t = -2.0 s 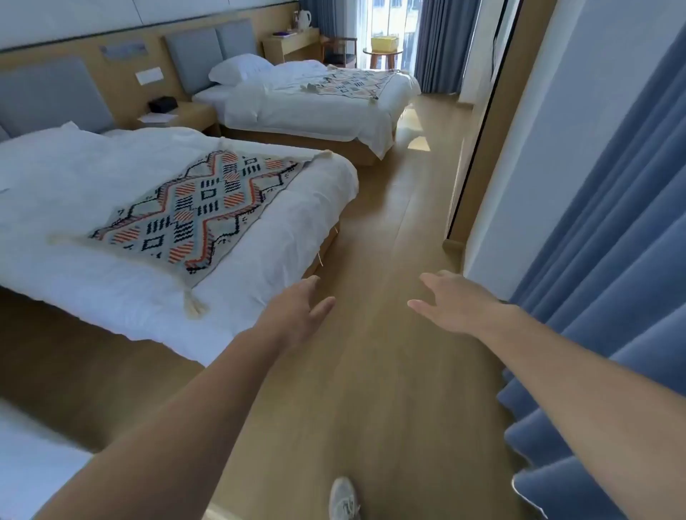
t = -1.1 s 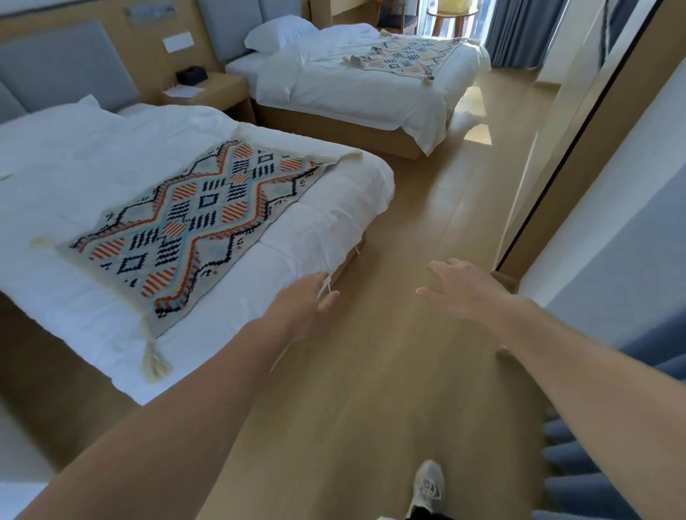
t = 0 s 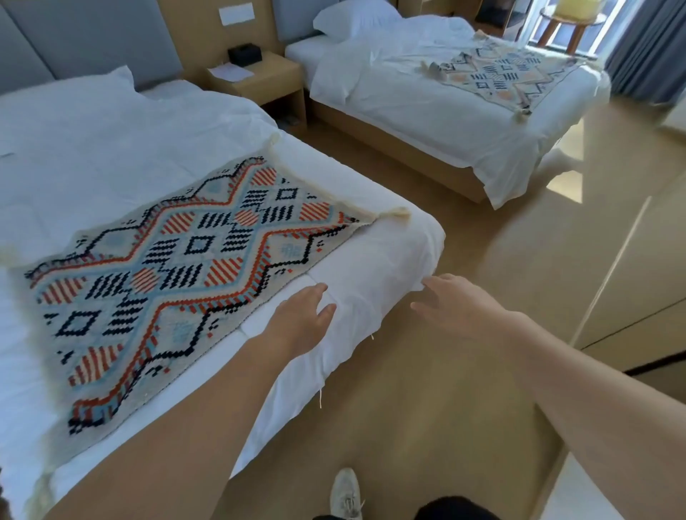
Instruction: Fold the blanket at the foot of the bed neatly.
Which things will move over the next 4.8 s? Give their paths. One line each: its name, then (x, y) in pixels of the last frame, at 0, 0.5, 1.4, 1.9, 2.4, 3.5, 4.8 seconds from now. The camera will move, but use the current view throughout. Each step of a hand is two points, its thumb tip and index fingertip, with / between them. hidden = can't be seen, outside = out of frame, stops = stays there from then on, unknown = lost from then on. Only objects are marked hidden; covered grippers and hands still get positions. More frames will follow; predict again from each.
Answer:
patterned knit blanket with tassels: (196, 247) (196, 247) (196, 247) (196, 247) (196, 247) (221, 226) (227, 254)
left hand: (331, 303)/(322, 281) (348, 234)/(331, 224) (285, 183)/(271, 180) (262, 205)/(247, 202) (249, 199)/(233, 197) (197, 186)/(196, 173) (260, 238)/(264, 242)
right hand: (411, 298)/(420, 279) (402, 218)/(403, 205) (329, 174)/(330, 173) (286, 195)/(280, 188) (257, 178)/(254, 171) (270, 154)/(271, 154) (340, 177)/(338, 185)

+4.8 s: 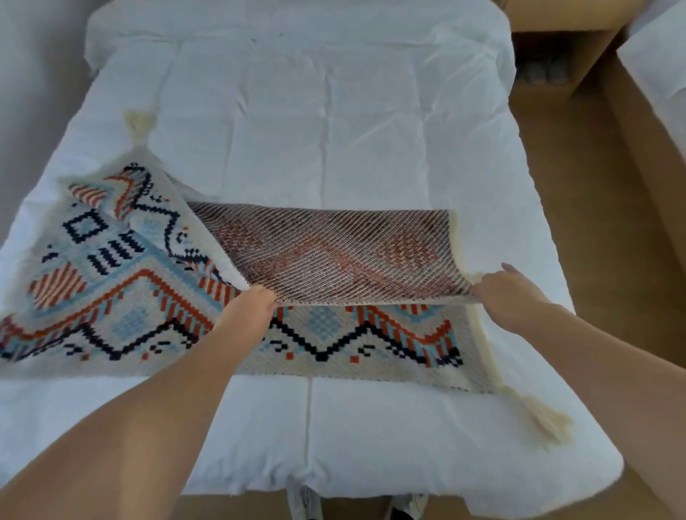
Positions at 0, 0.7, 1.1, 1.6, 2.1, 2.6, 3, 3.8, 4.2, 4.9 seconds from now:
patterned knit blanket with tassels: (241, 273) (251, 288) (251, 297) (231, 285) (231, 285) (231, 285) (231, 285) (197, 256) (212, 276) (190, 292)
left hand: (273, 301)/(269, 314) (275, 362)/(273, 365) (276, 384)/(284, 359) (140, 377)/(155, 353) outside outside (29, 221)/(48, 205) (61, 202)/(89, 181) (55, 220)/(41, 224) outside
right hand: (495, 293)/(482, 298) (495, 380)/(490, 381) (474, 384)/(466, 382) (349, 343)/(348, 358) (118, 346)/(110, 366) (130, 265)/(136, 269) (136, 195)/(143, 189) (89, 216)/(92, 214) (131, 251)/(134, 236) (80, 331)/(80, 309)

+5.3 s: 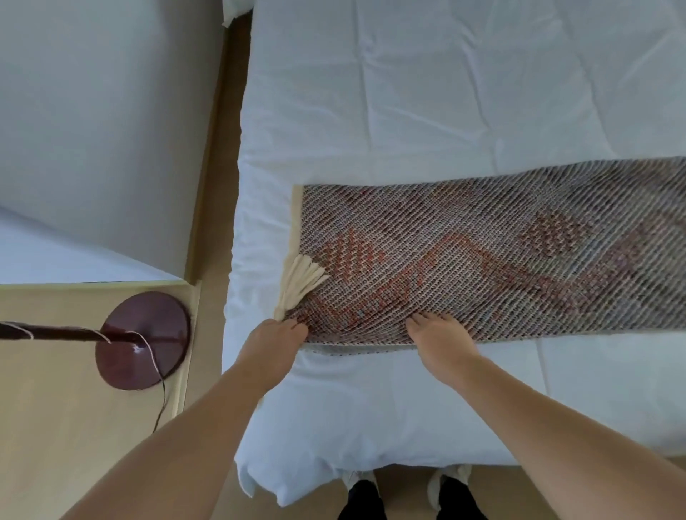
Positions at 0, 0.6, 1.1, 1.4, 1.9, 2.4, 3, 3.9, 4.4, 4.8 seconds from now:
patterned knit blanket with tassels: (514, 263) (518, 260) (518, 260) (518, 260) (518, 260) (518, 260) (639, 254) outside outside outside
left hand: (284, 339)/(294, 341) (434, 350)/(433, 308) (547, 317)/(527, 282) (523, 251)/(502, 219) (494, 209)/(466, 184) outside/(661, 209) outside outside outside outside
right hand: (426, 338)/(407, 312) (511, 325)/(501, 288) (630, 336)/(619, 302) (598, 277)/(595, 246) (547, 195)/(551, 169) outside outside outside outside outside

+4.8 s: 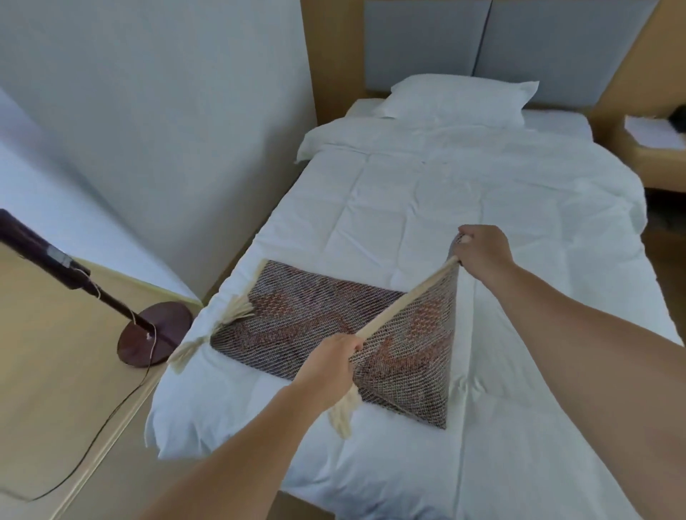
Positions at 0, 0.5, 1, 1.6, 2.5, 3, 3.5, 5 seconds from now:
patterned knit blanket with tassels: (359, 327) (325, 327) (268, 315) (269, 323) (307, 324) (307, 324) (310, 325) (255, 308)
left hand: (348, 356)/(363, 339) (262, 349)/(280, 327) (204, 328)/(224, 310) (204, 339)/(223, 323) (305, 313)/(300, 296) (337, 341)/(331, 319) (371, 369)/(373, 346) (221, 330)/(226, 304)
right hand: (463, 245)/(460, 230) (353, 232)/(346, 227) (278, 242)/(277, 241) (257, 259)/(262, 253) (360, 296)/(383, 285) (356, 373)/(381, 363) (392, 309)/(401, 307) (253, 263)/(267, 264)

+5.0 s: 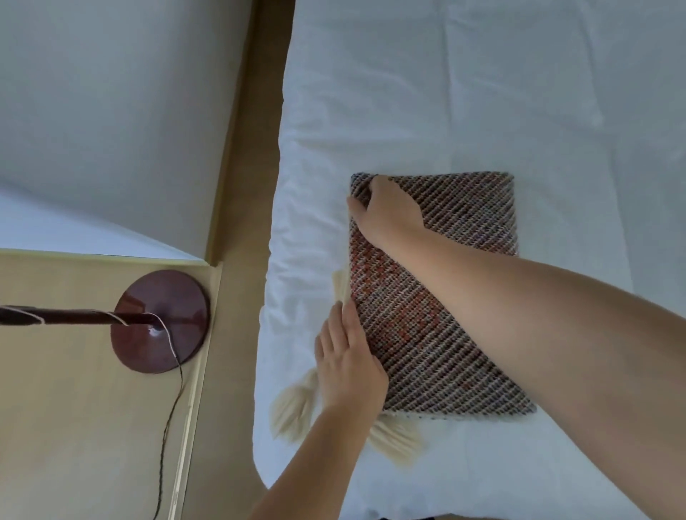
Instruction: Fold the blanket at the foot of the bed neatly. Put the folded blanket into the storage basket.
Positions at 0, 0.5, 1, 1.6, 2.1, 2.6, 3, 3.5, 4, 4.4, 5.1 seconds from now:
patterned knit blanket with tassels: (434, 300) (441, 292) (441, 292) (450, 308) hidden hidden hidden hidden hidden hidden hidden
left hand: (364, 355)/(346, 300) (391, 305)/(367, 268) (392, 304)/(366, 267) (398, 263)/(381, 259) unknown
right hand: (355, 195)/(377, 188) (459, 205)/(478, 173) (473, 393)/(482, 355) (498, 277)/(506, 267) unknown

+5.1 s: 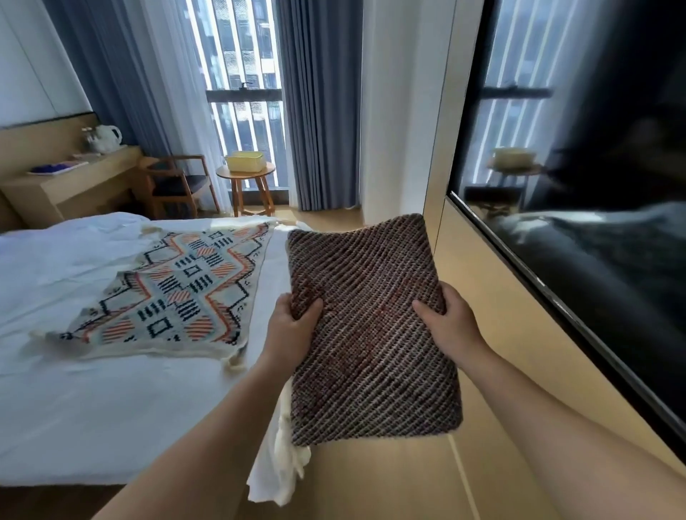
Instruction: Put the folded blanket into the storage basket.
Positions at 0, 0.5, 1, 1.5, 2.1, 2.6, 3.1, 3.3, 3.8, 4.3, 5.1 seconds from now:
patterned knit blanket with tassels: (370, 330) (358, 243) (370, 193) (356, 173) (338, 153) (337, 141) (327, 138) (319, 135) (303, 133) (291, 128) (263, 124)
left hand: (320, 301)/(312, 297) (329, 219)/(324, 217) (346, 179)/(341, 178) (337, 161)/(334, 161) (324, 143)/(321, 143) (325, 133)/(322, 133) (315, 131)/(313, 130) (308, 128)/(306, 128) (293, 127)/(290, 127) (281, 122)/(278, 123) (254, 121)/(251, 121)
right hand: (414, 299)/(418, 285) (389, 226)/(392, 218) (388, 180)/(389, 175) (371, 162)/(372, 158) (350, 143)/(351, 141) (346, 134)/(347, 132) (334, 131)/(335, 130) (326, 128)/(327, 127) (309, 127)/(310, 125) (295, 122)/(294, 121) (266, 120)/(265, 119)

